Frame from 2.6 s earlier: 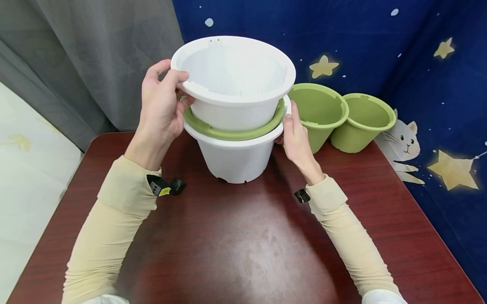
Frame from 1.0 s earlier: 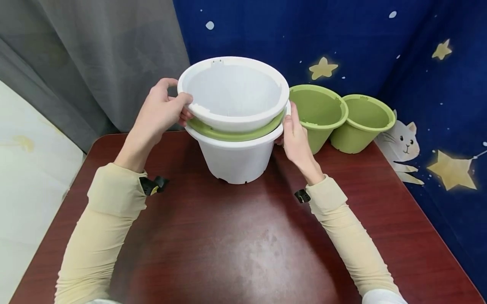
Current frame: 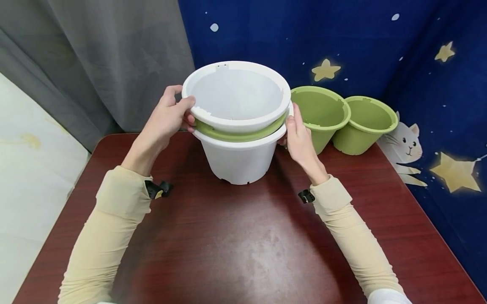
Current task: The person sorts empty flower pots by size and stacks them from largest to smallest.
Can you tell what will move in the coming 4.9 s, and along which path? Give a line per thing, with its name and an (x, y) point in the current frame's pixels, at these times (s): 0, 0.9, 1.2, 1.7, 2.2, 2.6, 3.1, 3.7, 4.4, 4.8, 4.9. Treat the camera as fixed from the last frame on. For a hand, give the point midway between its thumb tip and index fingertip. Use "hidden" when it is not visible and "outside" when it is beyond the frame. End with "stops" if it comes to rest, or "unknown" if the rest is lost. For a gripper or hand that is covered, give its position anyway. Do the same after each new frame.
left hand: (185, 92) (189, 93) (191, 96) stops
right hand: (288, 106) (291, 106) (300, 106) (326, 108) (346, 108) (351, 110) (350, 112) (337, 114) (341, 113) (346, 111) unknown

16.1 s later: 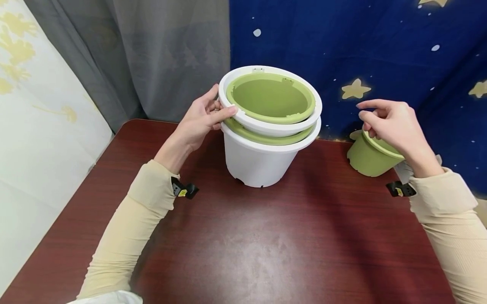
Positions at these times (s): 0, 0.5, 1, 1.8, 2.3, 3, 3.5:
right hand: (355, 111) (378, 117) (401, 121) (418, 133) (420, 141) (410, 151) (404, 154)

